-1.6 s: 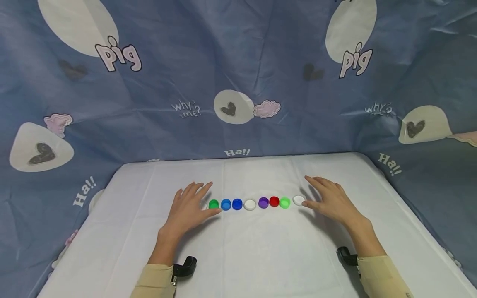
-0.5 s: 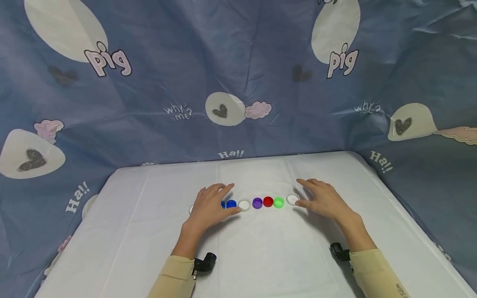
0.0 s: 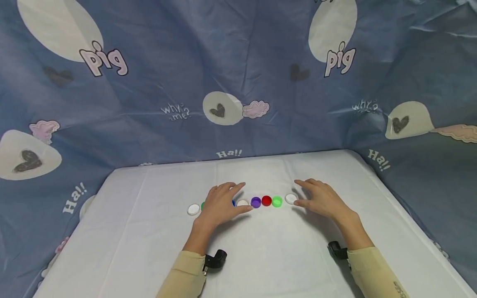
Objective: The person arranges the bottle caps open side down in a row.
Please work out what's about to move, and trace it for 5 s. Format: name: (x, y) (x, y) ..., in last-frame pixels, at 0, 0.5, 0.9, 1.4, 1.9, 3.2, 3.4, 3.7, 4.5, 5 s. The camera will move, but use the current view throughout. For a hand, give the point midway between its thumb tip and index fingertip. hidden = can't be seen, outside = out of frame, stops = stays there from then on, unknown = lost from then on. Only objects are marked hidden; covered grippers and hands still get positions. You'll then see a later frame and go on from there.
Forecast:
white bottle cap: (291, 199) (291, 199) (291, 199) (291, 199) (291, 199) (290, 199) (291, 198) (290, 195) (291, 191) (290, 188)
left hand: (243, 195) (257, 197) (266, 195) (274, 196) (278, 196) (284, 197) (284, 197) (282, 193) stops

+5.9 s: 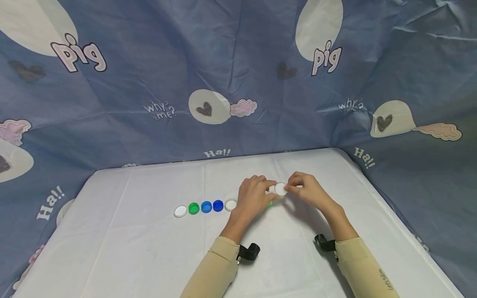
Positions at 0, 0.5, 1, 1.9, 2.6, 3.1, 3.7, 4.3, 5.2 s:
left hand: (273, 191) (275, 189) (274, 188) (273, 190) (274, 196) (273, 198) (273, 198) (272, 195) (260, 198)
right hand: (280, 190) (281, 190) (279, 186) (278, 190) (278, 195) (278, 198) (278, 198) (276, 196) (266, 197)

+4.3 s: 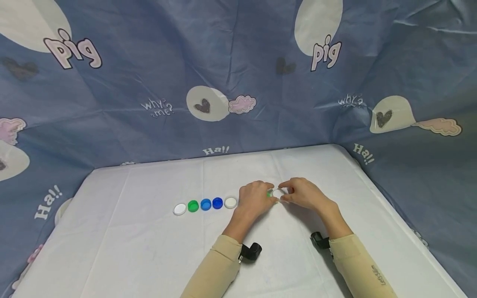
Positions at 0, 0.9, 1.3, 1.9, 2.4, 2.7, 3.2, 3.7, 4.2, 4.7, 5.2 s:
light green bottle cap: (270, 195) (270, 195) (263, 198) (263, 193) (263, 191) stops
left hand: (271, 192) (259, 196) (259, 199) (259, 194) (260, 191) stops
right hand: (275, 193) (266, 195) (262, 198) (262, 194) (261, 192) (261, 190) stops

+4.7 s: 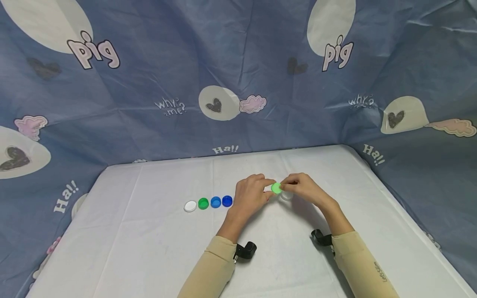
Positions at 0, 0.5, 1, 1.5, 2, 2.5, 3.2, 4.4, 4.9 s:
left hand: (271, 188) (270, 187) (269, 188) (268, 190) (269, 193) (268, 196) (266, 196) (257, 199) (257, 193)
right hand: (274, 187) (272, 185) (271, 187) (271, 191) (272, 193) (272, 195) (270, 193) (260, 198) (260, 195)

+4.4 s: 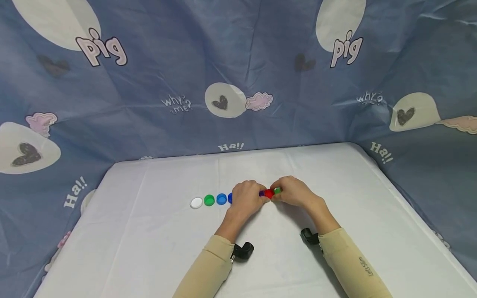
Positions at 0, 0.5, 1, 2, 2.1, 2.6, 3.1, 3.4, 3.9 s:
red bottle cap: (269, 194) (269, 190) (270, 187) (268, 183) stops
left hand: (263, 196) (262, 191) (263, 188) (262, 185) (262, 186) (264, 188) (266, 184) stops
right hand: (266, 196) (265, 192) (267, 189) (267, 185) stops

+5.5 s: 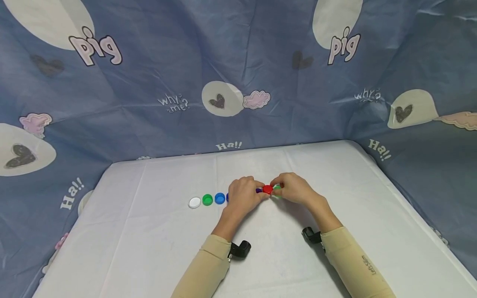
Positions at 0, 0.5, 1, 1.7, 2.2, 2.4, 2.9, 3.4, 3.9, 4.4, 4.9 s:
left hand: (262, 191) (262, 195) (261, 194) (255, 193) (252, 194) (252, 194) (252, 191) stops
right hand: (266, 190) (265, 193) (266, 193) (261, 192) (255, 195) (254, 196) (254, 190) stops

